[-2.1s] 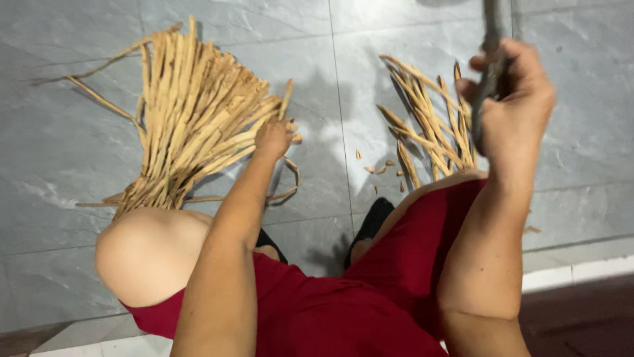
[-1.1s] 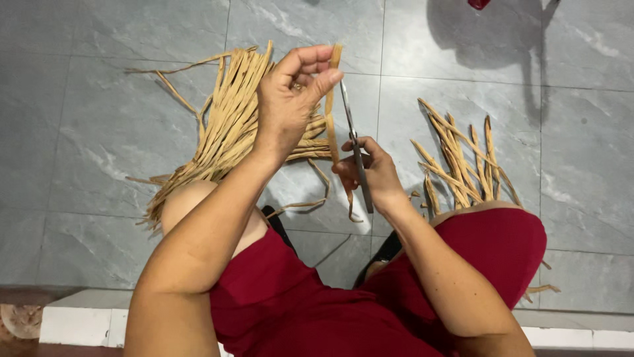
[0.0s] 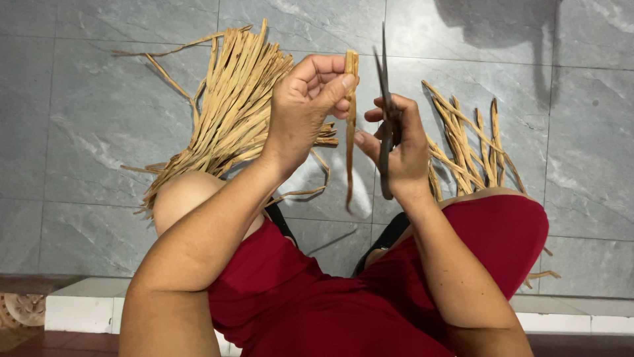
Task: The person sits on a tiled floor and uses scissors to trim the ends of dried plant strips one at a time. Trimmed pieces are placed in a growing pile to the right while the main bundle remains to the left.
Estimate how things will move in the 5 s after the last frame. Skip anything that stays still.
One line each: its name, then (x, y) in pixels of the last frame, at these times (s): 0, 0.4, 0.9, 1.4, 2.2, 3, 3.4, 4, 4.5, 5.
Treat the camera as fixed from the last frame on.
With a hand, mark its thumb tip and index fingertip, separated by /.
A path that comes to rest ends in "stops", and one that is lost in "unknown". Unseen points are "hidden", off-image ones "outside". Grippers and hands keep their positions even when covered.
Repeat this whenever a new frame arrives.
dark metal scissors: (386, 111) (375, 110) (376, 110) (368, 112) (367, 107) (567, 94) (514, 87) (468, 81) (390, 106) (375, 107)
dried plant strip: (351, 129) (361, 133) (361, 148) (359, 159) (352, 122) hidden hidden hidden hidden hidden
wide brownish dried plant strip: hidden hidden hidden hidden hidden hidden (305, 134) (327, 39) (364, 121) (353, 128)
left hand: (348, 78)/(351, 66) (355, 89)/(357, 82) (354, 93)/(354, 95) (347, 91)/(347, 91) (324, 76)/(325, 65) (305, 117)/(304, 119) (307, 126)/(306, 122) (340, 32)/(333, 24) (372, 85)/(379, 77) (364, 77)/(369, 61)
right hand: (353, 134)/(382, 104) (340, 139)/(374, 104) (341, 143)/(375, 104) (334, 140)/(362, 110) (350, 118)/(353, 107) (536, 124)/(555, 104) (487, 108)/(510, 82) (439, 106)/(457, 77) (357, 135)/(369, 118) (350, 130)/(362, 111)

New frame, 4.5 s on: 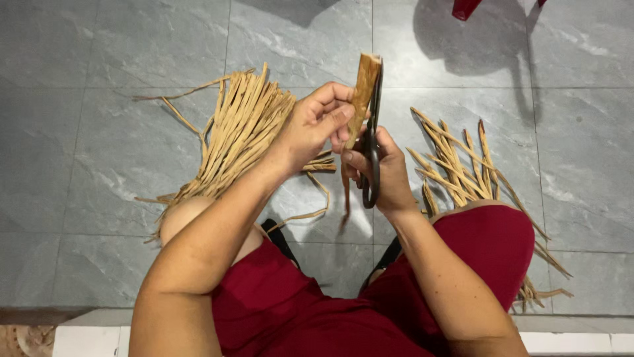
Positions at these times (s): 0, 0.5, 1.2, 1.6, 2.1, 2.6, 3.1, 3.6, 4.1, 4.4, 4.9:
dark metal scissors: (372, 127) (362, 129) (392, 121) (386, 122) (365, 130) (359, 130) (349, 129) (337, 130) (336, 134) (338, 128) (413, 113)
wide brownish dried plant strip: (350, 141) (341, 148) (353, 170) (351, 177) (346, 180) (348, 181) (342, 184) (335, 186) (335, 188) (341, 176) (396, 116)
left hand: (353, 108)/(359, 102) (344, 102)/(348, 89) (346, 110)/(358, 100) (341, 107)/(347, 106) (339, 109)/(343, 105) (334, 106)/(336, 110) (325, 109)/(327, 114) (314, 114)/(318, 113) (315, 115)/(318, 118) (312, 104)/(314, 103) (337, 93)/(350, 91)
right hand: (345, 154)/(355, 139) (340, 151)/(350, 134) (359, 143)/(370, 124) (354, 144)/(368, 122) (335, 162)/(363, 120) (329, 158)/(357, 122) (322, 155)/(346, 117) (316, 155)/(329, 126) (316, 153)/(324, 135) (323, 149)/(327, 130) (415, 122)/(416, 113)

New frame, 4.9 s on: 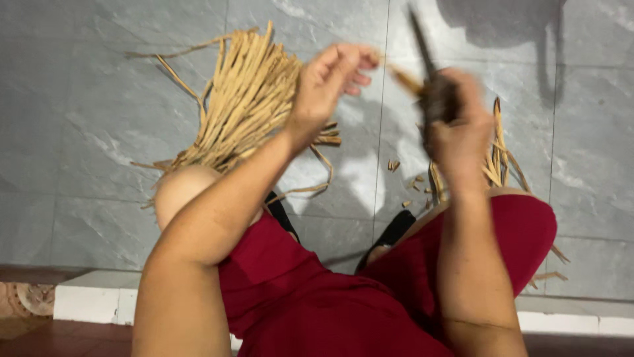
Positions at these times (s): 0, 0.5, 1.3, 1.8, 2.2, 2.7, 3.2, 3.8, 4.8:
dark metal scissors: (433, 84) (589, 159) (497, 80) (458, 83) (386, 107) (361, 118) (364, 124) (423, 85) (375, 100)
wide brownish dried plant strip: (414, 87) (559, 155) hidden hidden hidden hidden hidden hidden hidden
long dried plant strip: hidden hidden (306, 141) (311, 69) (361, 113) (344, 136) (349, 144) (328, 144) (339, 151)
left hand: (351, 57)/(365, 55) (298, 59)/(291, 62) (310, 129)/(309, 127) (318, 62)/(311, 65) (366, 94)/(376, 83) (339, 67)/(340, 60) (341, 69)/(351, 53) (354, 87)/(355, 72) (348, 77)/(351, 78)
right hand: (434, 95)/(437, 84) (600, 130)/(592, 119) (472, 106)/(494, 78) (433, 108)/(450, 76) (362, 129)/(368, 101) (340, 139)/(346, 119) (347, 141)/(339, 124) (381, 100)/(402, 71) (342, 137)/(363, 91)

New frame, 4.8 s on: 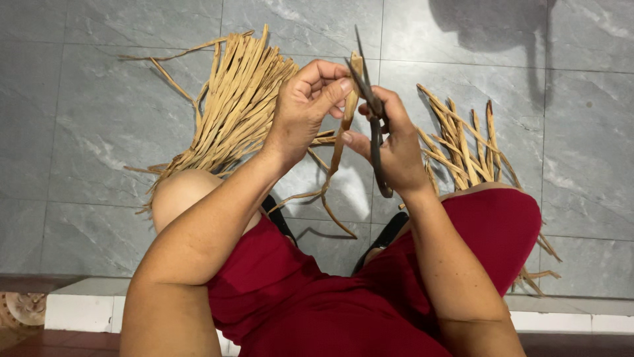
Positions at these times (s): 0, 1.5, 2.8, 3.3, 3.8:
dark metal scissors: (373, 104) (342, 106) (586, 174) (546, 105) (528, 84)
long dried plant strip: (337, 154) (327, 158) hidden (472, 169) (472, 169)
dried plant strip: hidden hidden (297, 144) (299, 141) (314, 107)
left hand: (347, 82)/(350, 82) (321, 81)/(322, 85) (314, 97)/(308, 98) (317, 136)/(318, 132) (347, 82)/(342, 80)
right hand: (341, 140)/(362, 94) (319, 126)/(326, 109) (558, 146)/(569, 126) (523, 132)/(549, 102) (491, 96)/(517, 67)

